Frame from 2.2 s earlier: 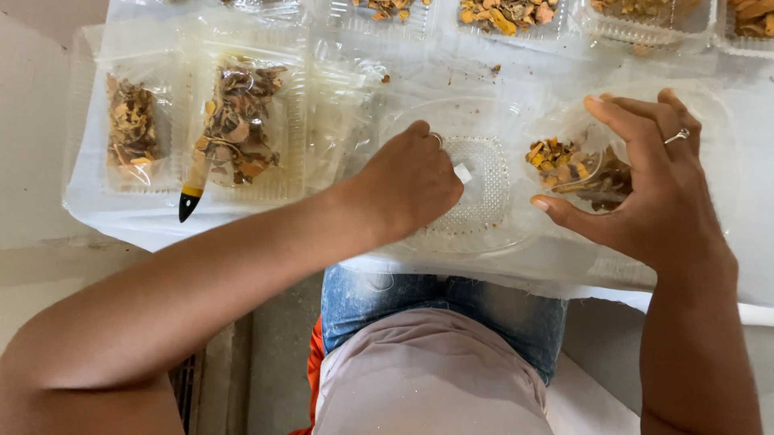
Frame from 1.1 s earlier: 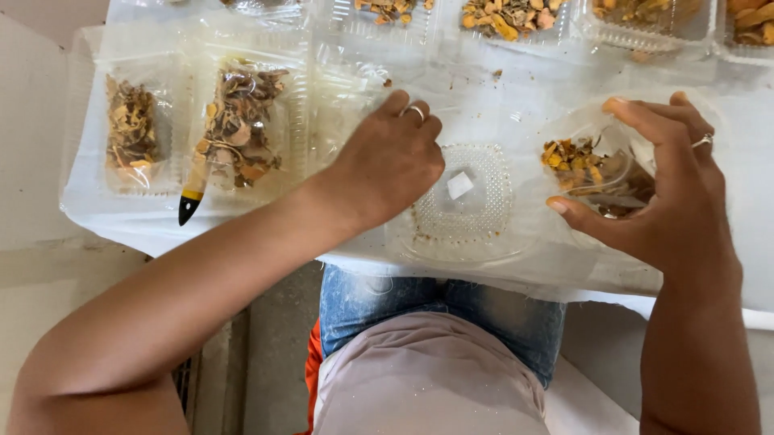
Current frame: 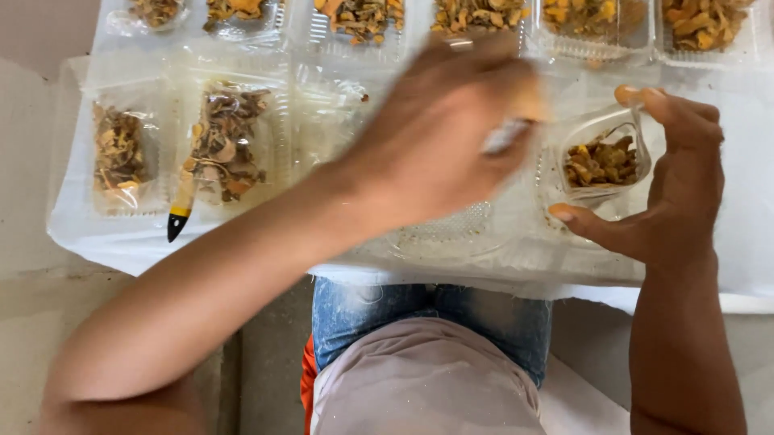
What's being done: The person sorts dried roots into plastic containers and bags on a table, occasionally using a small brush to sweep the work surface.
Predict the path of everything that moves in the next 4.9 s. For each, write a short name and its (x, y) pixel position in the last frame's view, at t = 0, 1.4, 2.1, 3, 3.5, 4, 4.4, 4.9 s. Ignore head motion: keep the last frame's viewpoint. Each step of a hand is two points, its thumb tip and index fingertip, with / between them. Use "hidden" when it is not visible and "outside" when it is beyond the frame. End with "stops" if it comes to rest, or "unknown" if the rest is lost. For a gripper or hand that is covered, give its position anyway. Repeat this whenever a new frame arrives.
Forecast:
clear zip bag of dried roots: (601, 157) (456, 174) (465, 171) (465, 201) (460, 204) (459, 210) (445, 221) (463, 221)
left hand: (519, 127)/(509, 126) (466, 185)/(469, 133) (439, 165)/(448, 104) (471, 187)/(470, 173) (447, 195)/(444, 188) (462, 198)/(438, 197) (423, 197)/(400, 203) (436, 211)/(446, 198)
right hand: (556, 211)/(652, 102) (524, 164)/(513, 137) (535, 187)/(516, 84) (526, 179)/(503, 161) (519, 186)/(508, 167) (506, 192)/(503, 180) (504, 207)/(498, 184) (534, 196)/(532, 177)

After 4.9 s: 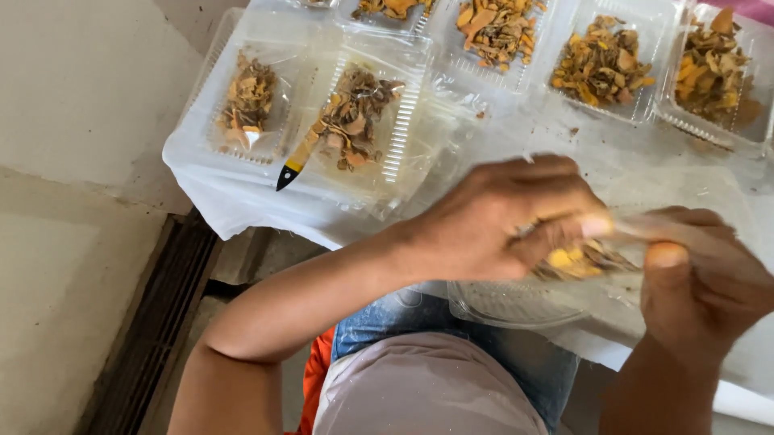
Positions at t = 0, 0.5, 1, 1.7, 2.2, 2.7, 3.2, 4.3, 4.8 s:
clear zip bag of dried roots: (580, 251) (545, 244) (554, 243) (531, 246) (522, 222) (344, 140) (228, 86) stops
clear clamshell container with white label: (593, 284) (593, 284) (593, 284) (593, 284) (593, 284) (559, 236) (568, 236) (713, 276) outside
two-compartment clear tray of dried roots: (732, 79) (732, 79) (732, 79) (732, 79) (732, 79) (732, 79) (732, 79) outside outside
left hand: (592, 232)/(598, 223) (558, 207)/(572, 204) (564, 224)/(556, 200) (546, 187)/(523, 206) (497, 144)/(513, 164) unknown
right hand: (655, 247)/(649, 230) (645, 261)/(614, 229) (608, 218)/(598, 211) (624, 216)/(611, 206) (635, 203)/(615, 183) (527, 326)/(542, 265) (541, 309)/(544, 272) (706, 333)/(710, 300) outside

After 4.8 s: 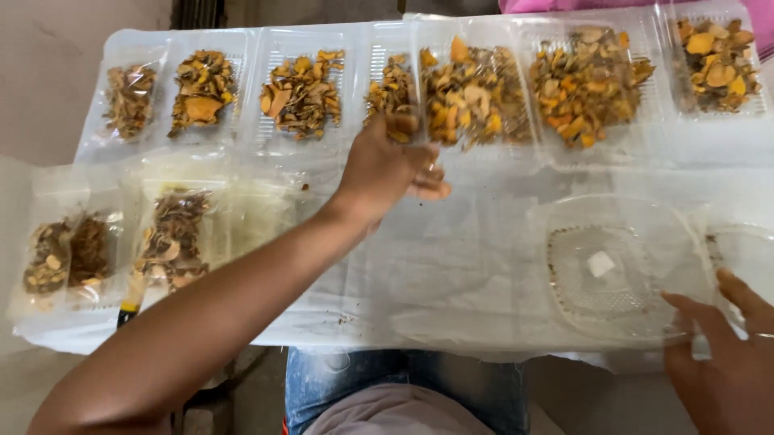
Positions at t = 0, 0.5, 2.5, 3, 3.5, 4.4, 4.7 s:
yellow brush with black tip: (133, 290) (133, 290) (141, 289) (108, 386) (229, 430) (341, 289) (366, 299)
clear clamshell container with white label: (659, 268) (666, 263) (640, 243) stops
two-compartment clear tray of dried roots: (530, 94) (400, 237) (415, 240) stops
reddish-orange root piece: hidden hidden hidden hidden (489, 221) (500, 228) (494, 248)
left hand: (438, 150)/(421, 129) (306, 288)/(299, 257) (146, 324)/(129, 320) outside outside (379, 292)/(370, 274) (402, 301)/(370, 277)
right hand: (689, 321)/(677, 293) (715, 308)/(685, 288) unknown

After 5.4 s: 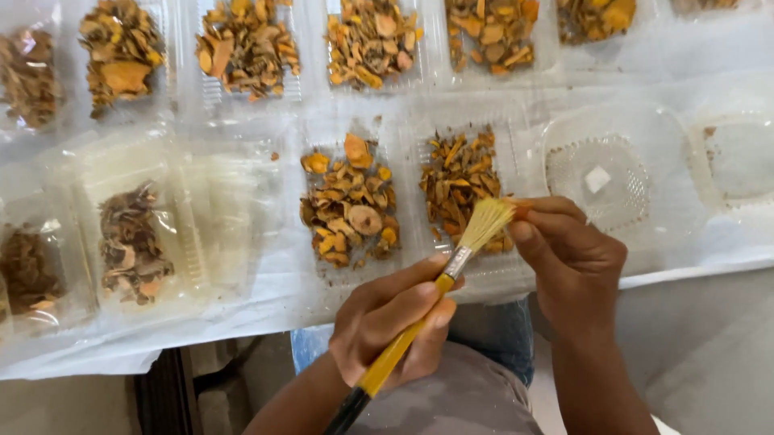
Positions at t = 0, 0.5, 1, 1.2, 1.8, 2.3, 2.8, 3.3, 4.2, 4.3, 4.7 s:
yellow brush with black tip: (414, 324) (367, 282) (348, 286) (364, 291) (433, 281) (358, 293) (433, 293) (375, 302) (413, 310) (385, 324) (381, 313)
reddish-orange root piece: (518, 210) (584, 192) (578, 192) (575, 193) (566, 193) stops
tapered orange root piece: hidden hidden hidden (475, 195) (489, 199) (462, 194) (479, 201) (619, 186) (548, 240) stops
oblong brown root piece: hidden hidden hidden hidden hidden hidden hidden hidden (484, 217) (482, 217) (642, 185)
left hand: (451, 299)/(435, 287) (400, 269)/(387, 255) (380, 270)/(368, 256) (393, 278)/(382, 264) (451, 278)/(436, 264) (387, 278)/(374, 261) (455, 289)/(432, 268) (400, 289)/(392, 276) (436, 301)/(415, 287) (419, 307)/(399, 299) (409, 295)/(394, 287)
right hand: (515, 231)/(516, 219) (597, 187)/(600, 185) (489, 201)/(492, 187) (497, 199)/(497, 190) (516, 204)/(522, 195) (488, 204)/(485, 194) (504, 204)/(508, 189) (635, 197)/(628, 195) (487, 236)/(496, 229) (488, 229)/(498, 225) (638, 203)/(637, 209)

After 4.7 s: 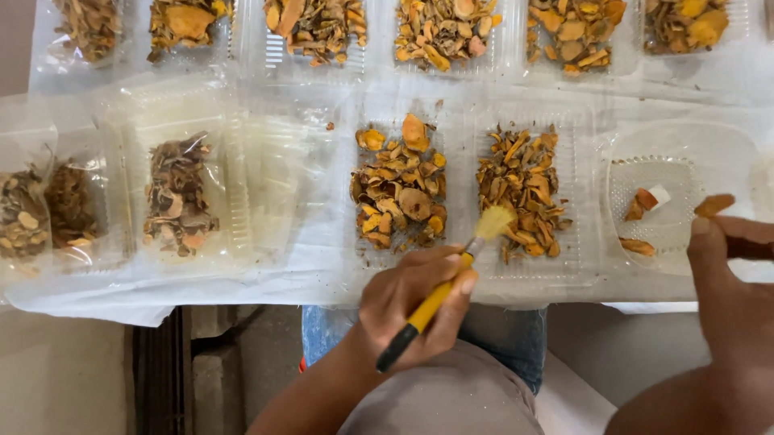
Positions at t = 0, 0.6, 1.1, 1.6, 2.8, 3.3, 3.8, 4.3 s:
yellow brush with black tip: (438, 296) (407, 291) (440, 295) (399, 270) (397, 273) (436, 293) (397, 271) (386, 286)
oblong brown root piece: (715, 204) (661, 191) stops
thin brown root piece: hidden hidden hidden hidden (505, 208) (541, 211) (694, 202) (633, 192)
left hand: (468, 282)/(456, 272) (440, 278)/(428, 261) (465, 286)/(450, 272) (429, 259)/(418, 242) (427, 263)/(419, 246) (451, 295)/(447, 273) (424, 262)/(414, 252) (414, 274)/(402, 257)
right hand: (702, 222)/(699, 228) (521, 196)/(529, 187) (543, 218)/(538, 202) (617, 223)/(646, 196) (512, 218)/(515, 208) (549, 223)/(546, 207) (700, 210)/(693, 207) (489, 234)/(500, 227)

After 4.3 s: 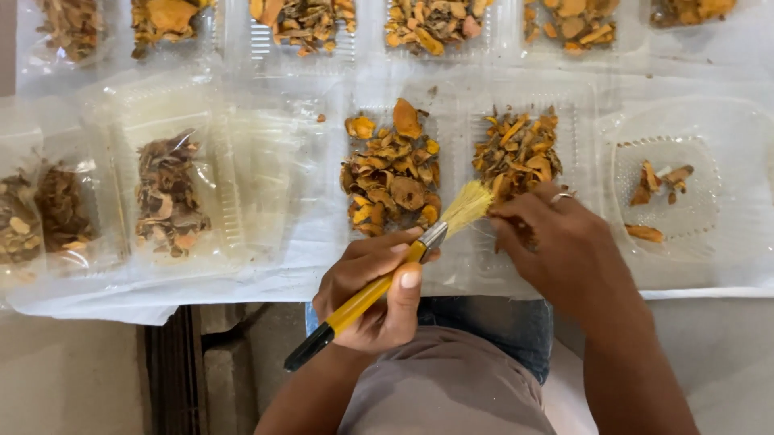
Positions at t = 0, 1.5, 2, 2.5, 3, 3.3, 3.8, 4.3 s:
yellow brush with black tip: (385, 283) (388, 287) (398, 286) (474, 289) (395, 278) (380, 285) (459, 286) (370, 277)
small orange root piece: (493, 210) (689, 185) stops
slender orange root piece: hidden (497, 187) (536, 194) (550, 195) hidden hidden hidden hidden
long thin root piece: hidden hidden hidden hidden hidden (524, 178) (566, 207) hidden
left hand: (414, 270)/(401, 253) (419, 274)/(404, 258) (429, 278)/(415, 260) (492, 277)/(473, 267) (429, 265)/(413, 247) (415, 275)/(398, 260) (481, 275)/(466, 263) (403, 264)/(385, 246)
right hand: (494, 224)/(506, 216) (508, 201)/(511, 168) (540, 201)/(530, 180) (557, 220)/(538, 241) (594, 219)/(604, 202) (542, 195)/(543, 181) (591, 219)/(594, 211) (574, 201)/(577, 189)

